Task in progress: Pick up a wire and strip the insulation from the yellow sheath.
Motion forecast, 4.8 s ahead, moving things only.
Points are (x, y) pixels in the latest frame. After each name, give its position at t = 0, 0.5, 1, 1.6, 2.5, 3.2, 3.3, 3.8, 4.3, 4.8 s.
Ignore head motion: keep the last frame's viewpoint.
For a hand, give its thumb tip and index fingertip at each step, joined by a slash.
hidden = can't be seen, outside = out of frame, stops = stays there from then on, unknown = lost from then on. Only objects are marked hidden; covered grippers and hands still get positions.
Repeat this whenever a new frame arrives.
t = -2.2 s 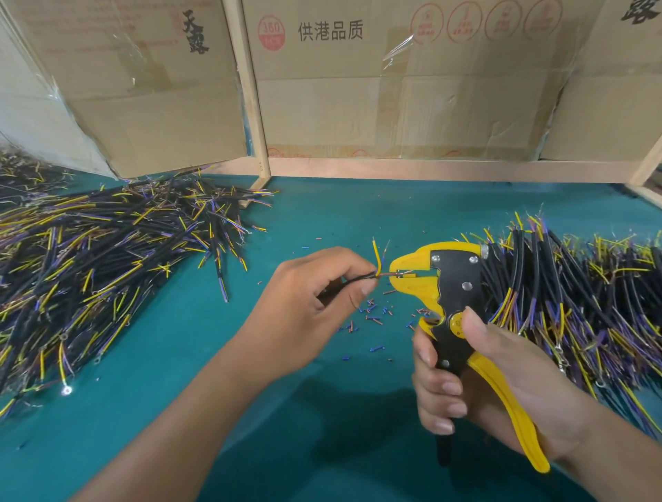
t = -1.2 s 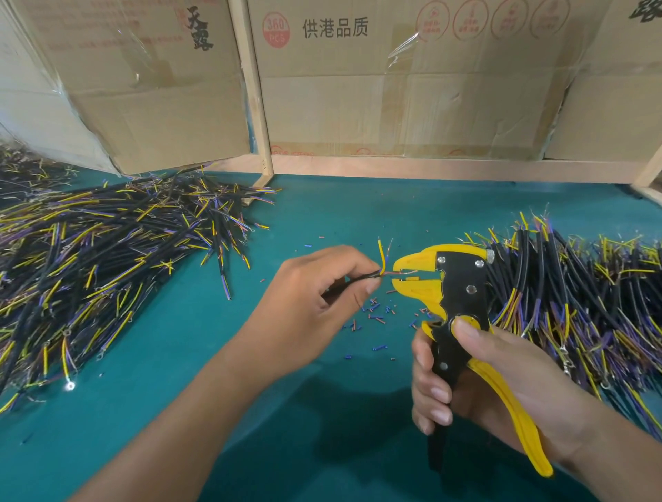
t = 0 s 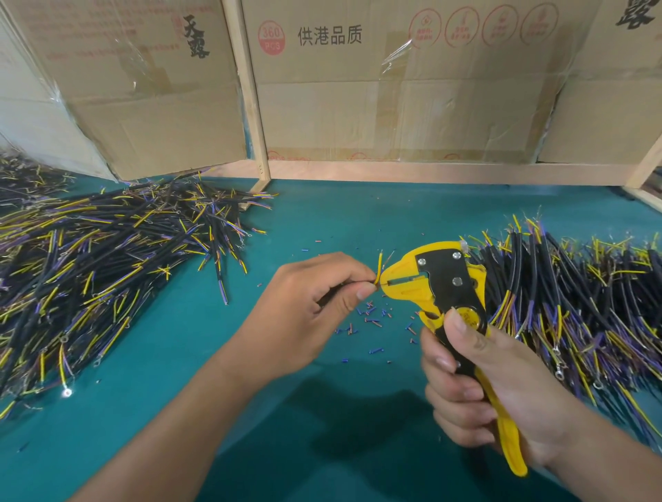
yellow and black wire stripper: (461, 316) (480, 306) (453, 309) (450, 327) (463, 324) (506, 290) (474, 304) (456, 310) (442, 321) (441, 319)
black cable with coloured leads: (329, 296) (301, 278) (314, 284) (329, 297) (331, 298) (255, 258) (281, 266) (316, 282) (479, 257) (468, 294)
left hand: (367, 277)/(368, 287) (326, 256)/(330, 265) (351, 267)/(350, 277) (365, 278)/(365, 290) (368, 278)/(366, 295) (285, 233)/(288, 247) (323, 251)/(320, 264) (345, 259)/(369, 242) (479, 183)/(488, 203) (357, 211)/(348, 223)
right hand: (453, 321)/(449, 372) (484, 293)/(473, 343) (433, 314)/(402, 333) (413, 339)/(402, 363) (450, 325)/(447, 381) (498, 279)/(480, 328) (450, 306)/(431, 341) (440, 308)/(409, 339) (426, 320)/(398, 345) (421, 329)/(393, 345)

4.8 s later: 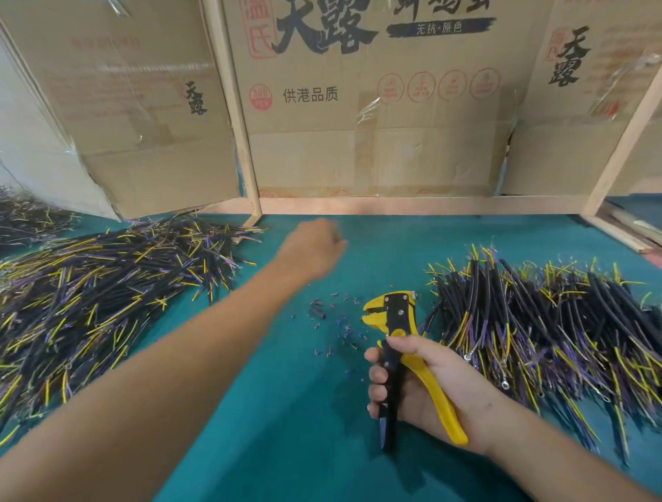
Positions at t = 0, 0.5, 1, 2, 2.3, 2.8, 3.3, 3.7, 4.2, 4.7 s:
yellow and black wire stripper: (399, 337) (396, 337) (395, 337) (393, 340) (400, 337) (393, 345) (422, 313) (423, 314) (420, 320) (414, 328)
black cable with coloured leads: hidden hidden hidden (347, 331) (355, 322) (352, 347) (325, 314) (309, 306) (309, 314) (310, 318)
left hand: (334, 244)/(328, 254) (199, 284)/(196, 284) (227, 233)/(250, 229) (339, 284)/(346, 309) (340, 293)/(339, 297) (365, 317)/(347, 314) (348, 308)/(351, 307) (339, 294)/(337, 302) (337, 296)/(344, 283) (343, 302)/(352, 294)
right hand: (381, 347)/(361, 362) (378, 347)/(360, 364) (378, 344)/(358, 364) (373, 349)/(359, 366) (371, 356)/(361, 359) (366, 368)/(356, 374) (401, 330)/(388, 323) (394, 334)/(377, 333) (397, 347)/(386, 348) (394, 356)/(380, 360)

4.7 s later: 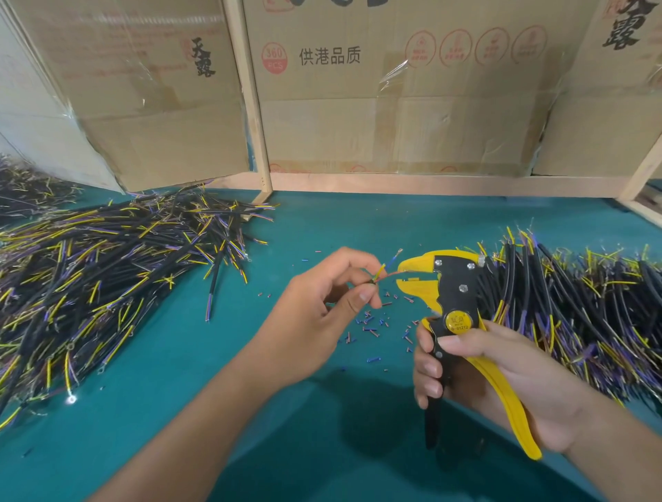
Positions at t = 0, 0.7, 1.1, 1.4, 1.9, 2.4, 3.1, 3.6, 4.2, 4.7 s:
yellow and black wire stripper: (456, 319) (456, 326) (459, 328) (463, 332) (459, 325) (458, 316) (451, 337) (453, 341) stops
black cable with coloured leads: (334, 303) (336, 305) (340, 308) (341, 309) (353, 298) (324, 288) (335, 305) (341, 301) stops
left hand: (371, 286)/(383, 278) (372, 287)/(381, 283) (380, 289)/(386, 285) (380, 290)/(388, 288) (377, 294)/(379, 294) (365, 293)/(350, 283) (378, 301)/(370, 307) (374, 293)/(367, 309) (374, 289)/(371, 308) (375, 289)/(373, 309)
right hand: (433, 350)/(414, 353) (427, 355)/(419, 361) (424, 335)/(427, 368) (428, 330)/(437, 376) (426, 325)/(444, 374) (431, 323)/(421, 348) (430, 354)/(426, 376) (430, 353)/(426, 385) (431, 342)/(429, 387) (431, 344)/(429, 390)

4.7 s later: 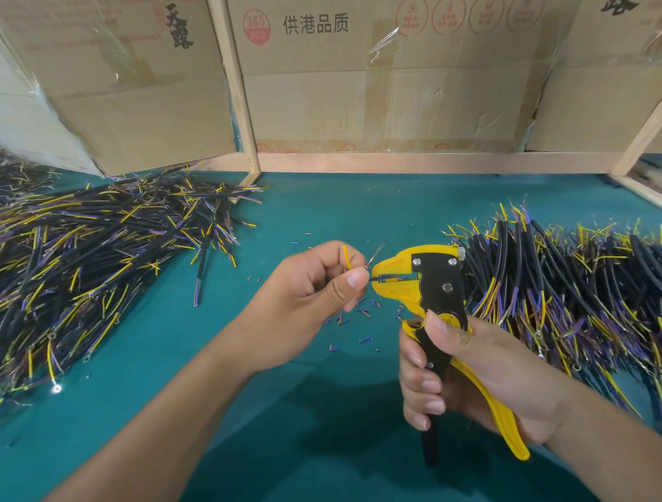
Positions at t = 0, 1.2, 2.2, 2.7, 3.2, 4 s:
yellow and black wire stripper: (445, 320) (461, 300) (419, 307) (418, 310) (426, 307) (392, 372)
black cable with coloured leads: (332, 279) (303, 251) (291, 280) (295, 287) (298, 288) (321, 264)
left hand: (364, 268)/(362, 289) (307, 236)/(296, 260) (321, 238)/(333, 264) (327, 248)/(337, 275) (330, 249)/(338, 279) (349, 220)/(370, 234)
right hand: (422, 322)/(419, 367) (448, 282)/(452, 331) (403, 315)/(365, 325) (399, 325)/(364, 333) (401, 323)/(371, 326) (375, 394)/(382, 340)

